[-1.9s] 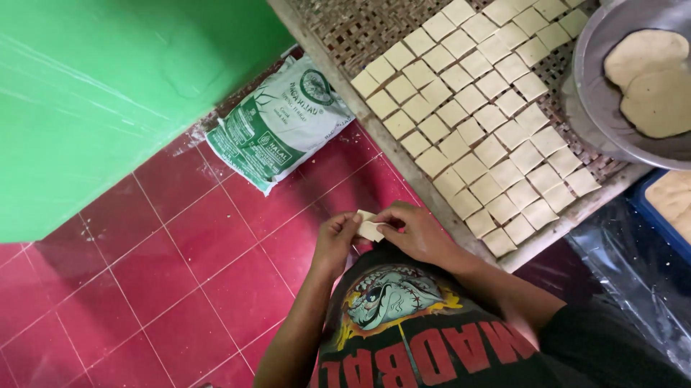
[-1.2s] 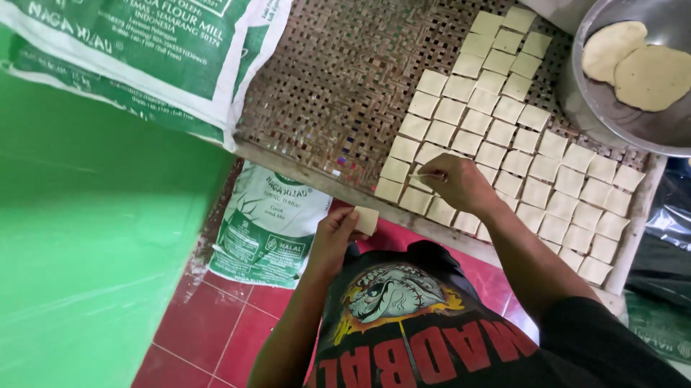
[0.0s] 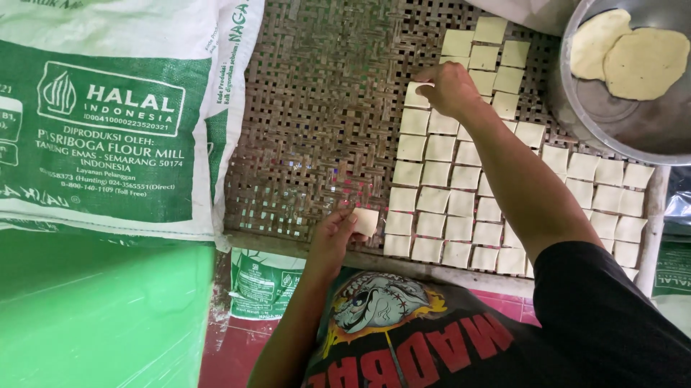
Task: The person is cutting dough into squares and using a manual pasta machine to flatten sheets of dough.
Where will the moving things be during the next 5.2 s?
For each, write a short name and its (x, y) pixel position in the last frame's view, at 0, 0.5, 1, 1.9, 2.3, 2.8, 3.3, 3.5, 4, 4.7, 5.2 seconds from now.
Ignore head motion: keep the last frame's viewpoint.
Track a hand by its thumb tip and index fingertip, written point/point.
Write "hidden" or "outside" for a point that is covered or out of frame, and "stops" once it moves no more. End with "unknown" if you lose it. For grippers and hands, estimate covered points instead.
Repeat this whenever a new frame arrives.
dough square: (418, 96) (428, 84) stops
dough square: (366, 221) (403, 186) (437, 100) (432, 58) stops
left hand: (353, 217)/(362, 215) (393, 183)/(400, 180) (375, 198)/(379, 188) (368, 206)/(373, 198) (408, 214)/(415, 213) (489, 268)/(489, 271) (639, 327)/(633, 331) outside/(686, 332) outside outside outside
right hand: (419, 90)/(416, 78) (407, 189)/(404, 175) (430, 109)/(430, 104) (447, 80)/(449, 63) (482, 215)/(485, 207) (525, 295)/(525, 284) (652, 360)/(646, 350) outside/(687, 349) outside outside outside

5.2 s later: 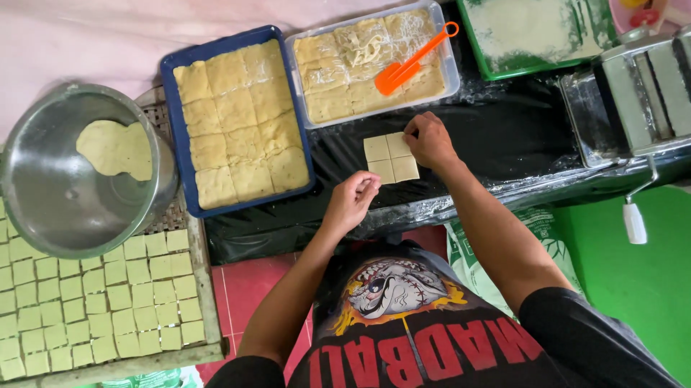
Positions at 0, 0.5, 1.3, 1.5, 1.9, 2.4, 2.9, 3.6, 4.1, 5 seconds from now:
dough square: (398, 144) (410, 145) (369, 207) (370, 223) (316, 287) outside outside outside (38, 356) (47, 332)
dough square: (405, 168) (405, 168) (413, 170) (417, 177) (335, 306) outside outside outside (31, 316) (49, 175)
left hand: (378, 185)/(377, 180) (396, 152)/(404, 146) (362, 210)/(364, 206) (366, 226)/(366, 220) (316, 285)/(319, 272) outside outside outside (49, 355)/(55, 344) (47, 336)/(59, 325)
right hand: (404, 137)/(411, 132) (420, 150)/(421, 140) (418, 167)/(420, 163) (423, 177)/(426, 171) (343, 291)/(336, 287) outside/(219, 387) outside (76, 385)/(79, 375) (47, 307)/(54, 300) (55, 169)/(52, 161)

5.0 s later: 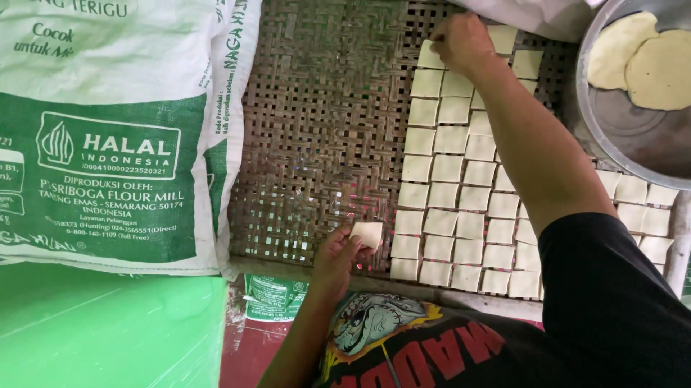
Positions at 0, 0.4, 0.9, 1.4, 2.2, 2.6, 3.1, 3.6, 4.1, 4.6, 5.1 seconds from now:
dough square: (367, 234) (378, 221) (409, 199) (451, 54) (428, 38) stops
left hand: (358, 237)/(365, 230) (369, 221)/(376, 213) (404, 207)/(410, 196) (379, 223)/(383, 211) (367, 242)/(375, 238) (365, 251)/(374, 252) (416, 296)/(416, 301) (572, 352)/(566, 351) (680, 346)/(672, 346) outside outside
right hand: (434, 50)/(435, 39) (429, 96)/(426, 86) (416, 202)/(412, 190) (446, 61)/(449, 54) (447, 84)/(446, 74) (446, 260)/(446, 249) (443, 341)/(443, 331) outside outside outside outside

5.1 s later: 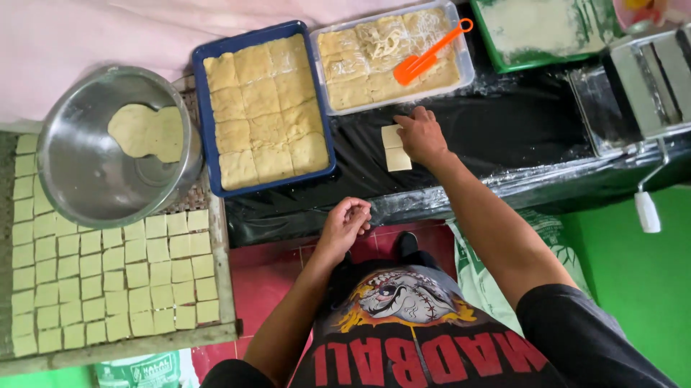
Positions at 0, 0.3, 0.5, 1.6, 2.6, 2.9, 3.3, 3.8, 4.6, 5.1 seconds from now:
dough square: (392, 136) (395, 137) (397, 137) (379, 208) outside outside outside outside (53, 368) (38, 344)
dough square: (397, 160) (397, 160) (397, 160) (410, 153) outside outside (101, 368) (51, 347) (14, 349) (14, 349)
left hand: (366, 209)/(368, 208) (384, 193)/(382, 189) (389, 168)/(382, 155) (375, 211)/(375, 207) (213, 387)/(199, 385) outside outside outside (70, 363)/(79, 351) (58, 353)/(72, 341)
right hand: (400, 133)/(395, 118) (398, 133)/(398, 124) (401, 132)/(402, 131) (417, 152)/(420, 148) (211, 381)/(203, 369) (179, 382)/(184, 374) (115, 357)/(120, 345) (63, 334)/(68, 323) (49, 330)/(54, 318) (61, 330)/(69, 318)

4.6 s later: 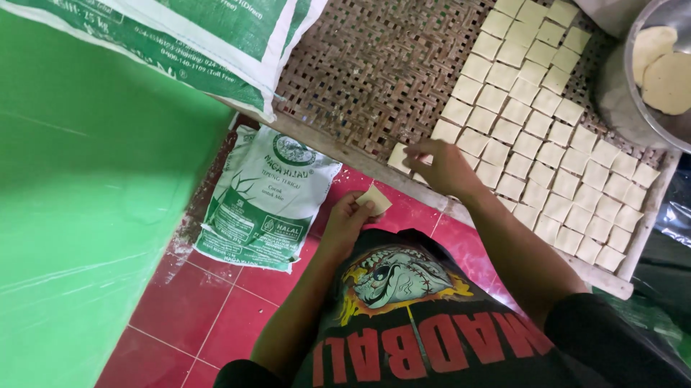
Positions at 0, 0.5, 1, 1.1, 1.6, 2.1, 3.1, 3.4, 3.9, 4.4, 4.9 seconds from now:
dough square: (375, 200) (392, 168) (389, 146) (391, 146) (414, 129) stops
flat round dough piece: (669, 83) (669, 83) (669, 83) (669, 83) (669, 83) (669, 83) (669, 83) (630, 84) (626, 76) outside outside
left hand: (370, 204)/(372, 196) (381, 188)/(387, 185) (361, 191)/(365, 184) (363, 191)/(368, 186) (428, 211)/(432, 211) (582, 243)/(583, 241) outside outside outside outside outside
right hand: (406, 163)/(406, 152) (401, 169)/(405, 161) (394, 143)/(396, 137) (397, 145)/(394, 134) (469, 204)/(471, 191) (607, 265)/(607, 252) outside (658, 61)/(654, 55) (647, 51)/(652, 36) outside outside

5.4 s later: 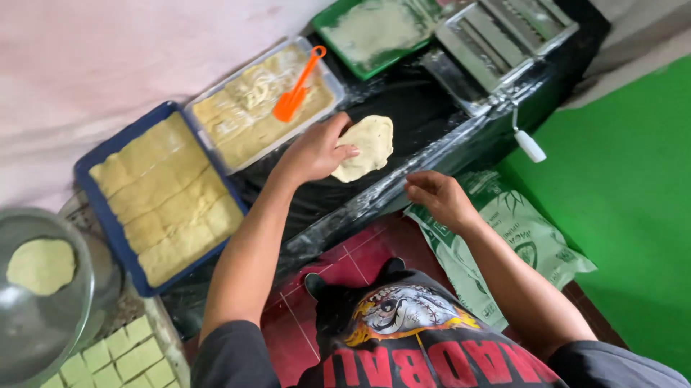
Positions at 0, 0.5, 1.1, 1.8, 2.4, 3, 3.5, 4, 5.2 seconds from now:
flat round dough piece: (364, 148) (481, 45) (494, 69) (493, 61) (484, 60) (484, 60) (484, 60) (484, 60) (450, 113)
pasta machine crank handle: (529, 145) (522, 161) (516, 166) (495, 206) (578, 147) (461, 206) (565, 183) (528, 168) (590, 187)
left hand: (357, 151)/(345, 131) (450, 38)/(469, 28) (477, 50)/(482, 55) (480, 63)/(516, 61) (451, 53)/(450, 39) (420, 94)/(423, 85) (411, 107)/(423, 97) (425, 108)/(431, 93) (412, 139)/(413, 131)
right hand: (411, 188)/(408, 176) (507, 182)/(512, 172) (505, 176)/(517, 157) (480, 204)/(496, 218) (566, 148)/(575, 152) (451, 211)/(458, 217) (542, 177)/(562, 180) (521, 166)/(527, 172) (576, 182)/(591, 189)

